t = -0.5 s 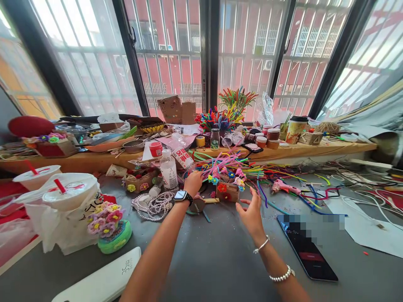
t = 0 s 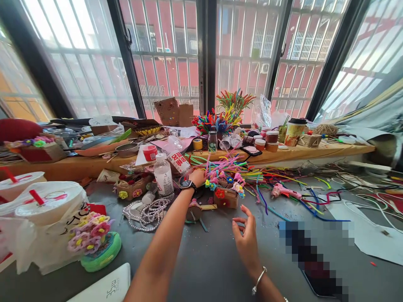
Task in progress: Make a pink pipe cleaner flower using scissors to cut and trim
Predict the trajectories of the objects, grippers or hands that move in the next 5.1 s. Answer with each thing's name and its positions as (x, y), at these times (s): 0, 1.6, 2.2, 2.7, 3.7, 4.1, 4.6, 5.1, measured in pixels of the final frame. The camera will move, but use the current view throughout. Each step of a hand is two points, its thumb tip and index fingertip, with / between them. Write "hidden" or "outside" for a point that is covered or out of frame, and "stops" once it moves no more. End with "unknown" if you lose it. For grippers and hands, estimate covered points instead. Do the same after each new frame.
pink pipe cleaner: hidden (214, 228) (228, 229) (226, 236) (220, 288) (215, 285) (218, 289) (204, 253)
pink pipe cleaner: hidden (204, 238) (245, 250) stops
right hand: (236, 220)/(240, 208) (242, 217)/(237, 220) (266, 213)/(260, 214) (254, 215)/(247, 215) (214, 241)/(207, 247) (212, 242)/(209, 250) (207, 246)/(210, 262) (207, 257)/(205, 260)

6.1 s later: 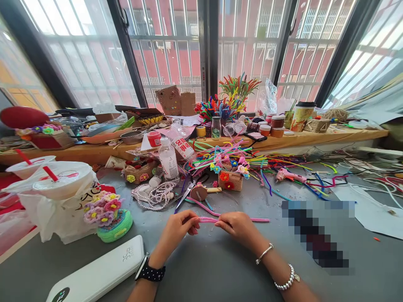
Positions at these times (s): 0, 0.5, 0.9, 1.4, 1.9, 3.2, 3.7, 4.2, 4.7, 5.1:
pink pipe cleaner: (207, 221) (210, 220) (212, 218) (215, 232) (212, 226) (209, 227) (203, 229) (192, 224) (178, 220) (177, 220)
pink pipe cleaner: (253, 220) (253, 220) (253, 220) (253, 220) (253, 220) (253, 220) (253, 220) (253, 220) (220, 216) (210, 217)
left hand: (202, 217)/(201, 224) (201, 222)/(205, 222) (206, 227)/(214, 214) (205, 234)/(207, 244) (202, 224)/(199, 231) (193, 232)/(183, 243) (182, 224)/(177, 239) (192, 207)/(204, 223) (193, 207)/(195, 212) (186, 202)/(194, 205)
right hand: (215, 222)/(219, 228) (216, 221)/(218, 231) (217, 218)/(216, 228) (224, 219)/(216, 221) (222, 236)/(220, 229) (228, 221)/(224, 219) (222, 229)/(220, 227) (211, 227)/(208, 225) (230, 217)/(219, 212) (225, 219)/(213, 217)

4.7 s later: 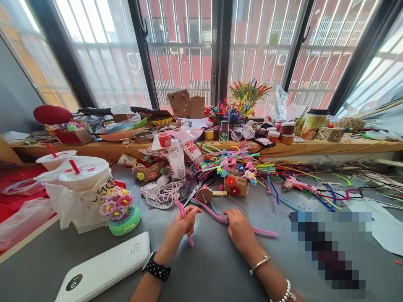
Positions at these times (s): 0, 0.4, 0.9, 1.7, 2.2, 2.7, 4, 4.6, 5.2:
pink pipe cleaner: (184, 221) (184, 221) (188, 226) (184, 217) (183, 215) (179, 212) (185, 218) (174, 212) (174, 211)
pink pipe cleaner: (225, 221) (217, 220) (226, 219) (219, 244) (215, 234) (207, 224) (212, 221) (210, 214) (211, 213)
left hand: (199, 209)/(201, 214) (193, 204)/(200, 208) (200, 211)/(209, 217) (199, 210)/(201, 210) (199, 211)/(202, 209) (196, 210)/(197, 213) (200, 214)/(200, 221) (190, 206)/(189, 214) (188, 205)/(187, 215)
right hand: (235, 223)/(224, 216) (231, 223)/(218, 221) (244, 207)/(234, 205) (223, 220)/(215, 223) (222, 223)/(215, 228) (216, 237)/(217, 248) (225, 225)/(228, 236) (229, 217)/(226, 224) (230, 216)/(225, 221)

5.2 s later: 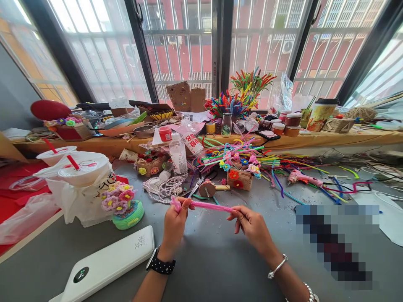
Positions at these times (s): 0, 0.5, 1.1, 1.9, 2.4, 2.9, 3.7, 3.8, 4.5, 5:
pink pipe cleaner: (176, 205) (159, 205) (182, 208) (196, 214) (197, 215) (198, 214) (200, 215) (200, 216) (196, 219) (187, 223)
pink pipe cleaner: (214, 207) (197, 204) (207, 252) (212, 253) (211, 255) (213, 258) (212, 260) (212, 260) (211, 270) (204, 282)
black-handled scissors: (198, 183) (198, 183) (198, 183) (198, 183) (195, 185) (193, 193) (183, 192) (182, 193) (193, 192) (231, 208)
pink cone craft with cardboard base: (207, 188) (207, 188) (189, 179) (156, 185) stops
left hand: (190, 199)/(190, 208) (174, 195)/(174, 205) (200, 207)/(196, 219) (209, 216)/(204, 228) (209, 216)/(204, 229) (210, 217)/(204, 229) (211, 219)/(204, 230) (211, 219)/(204, 230) (211, 228)/(204, 235) (203, 244)/(200, 242)
right hand: (234, 209)/(228, 214) (220, 202)/(221, 204) (195, 185)/(196, 181) (203, 179)/(203, 175) (206, 181)/(205, 177) (203, 183)/(203, 181) (202, 191)/(203, 190) (202, 191)/(203, 192) (210, 188)/(217, 196) (253, 204)/(261, 215)

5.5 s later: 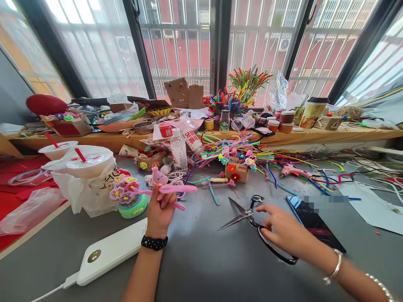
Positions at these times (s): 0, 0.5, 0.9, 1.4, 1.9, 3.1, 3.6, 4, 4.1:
pink pipe cleaner: (173, 201) (168, 198) (163, 194) (164, 191) (165, 191) (166, 194) (173, 196) (177, 196) (177, 197)
pink pipe cleaner: (179, 189) (191, 187) (187, 167) (194, 170) (197, 171) (197, 173) (203, 173) (207, 175) (207, 176)
black-handled scissors: (248, 215) (242, 214) (241, 217) (245, 221) (245, 209) (231, 203) hidden hidden hidden
left hand: (156, 181)/(158, 195) (168, 182)/(167, 194) (176, 184)/(176, 187) (181, 185)/(181, 185) (183, 185)/(182, 185) (183, 187)/(183, 187) (188, 189)/(189, 190) (191, 191)/(193, 192) (192, 191)/(193, 193)
right hand: (261, 227)/(268, 239) (255, 232)/(250, 198) (258, 236)/(263, 220) (272, 240)/(270, 237) (268, 227)/(265, 236) (256, 222)/(235, 223) unknown

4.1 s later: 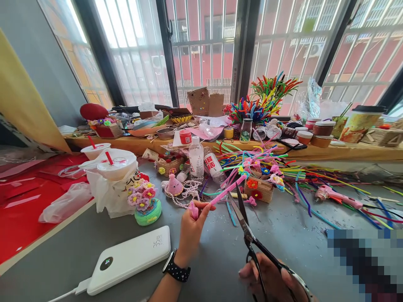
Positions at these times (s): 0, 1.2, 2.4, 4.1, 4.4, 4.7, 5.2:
pink pipe cleaner: (193, 211) (221, 245) (199, 214) (216, 198) (216, 200) (215, 198) (220, 197)
pink pipe cleaner: (227, 190) (257, 213) (228, 205) (224, 212) stops
black-handled scissors: hidden (285, 219) (285, 219) (252, 242) (252, 243) (252, 244) (255, 238)
left hand: (210, 206)/(210, 207) (233, 232)/(242, 229) (206, 210)/(209, 208) (214, 212)/(215, 206) stops

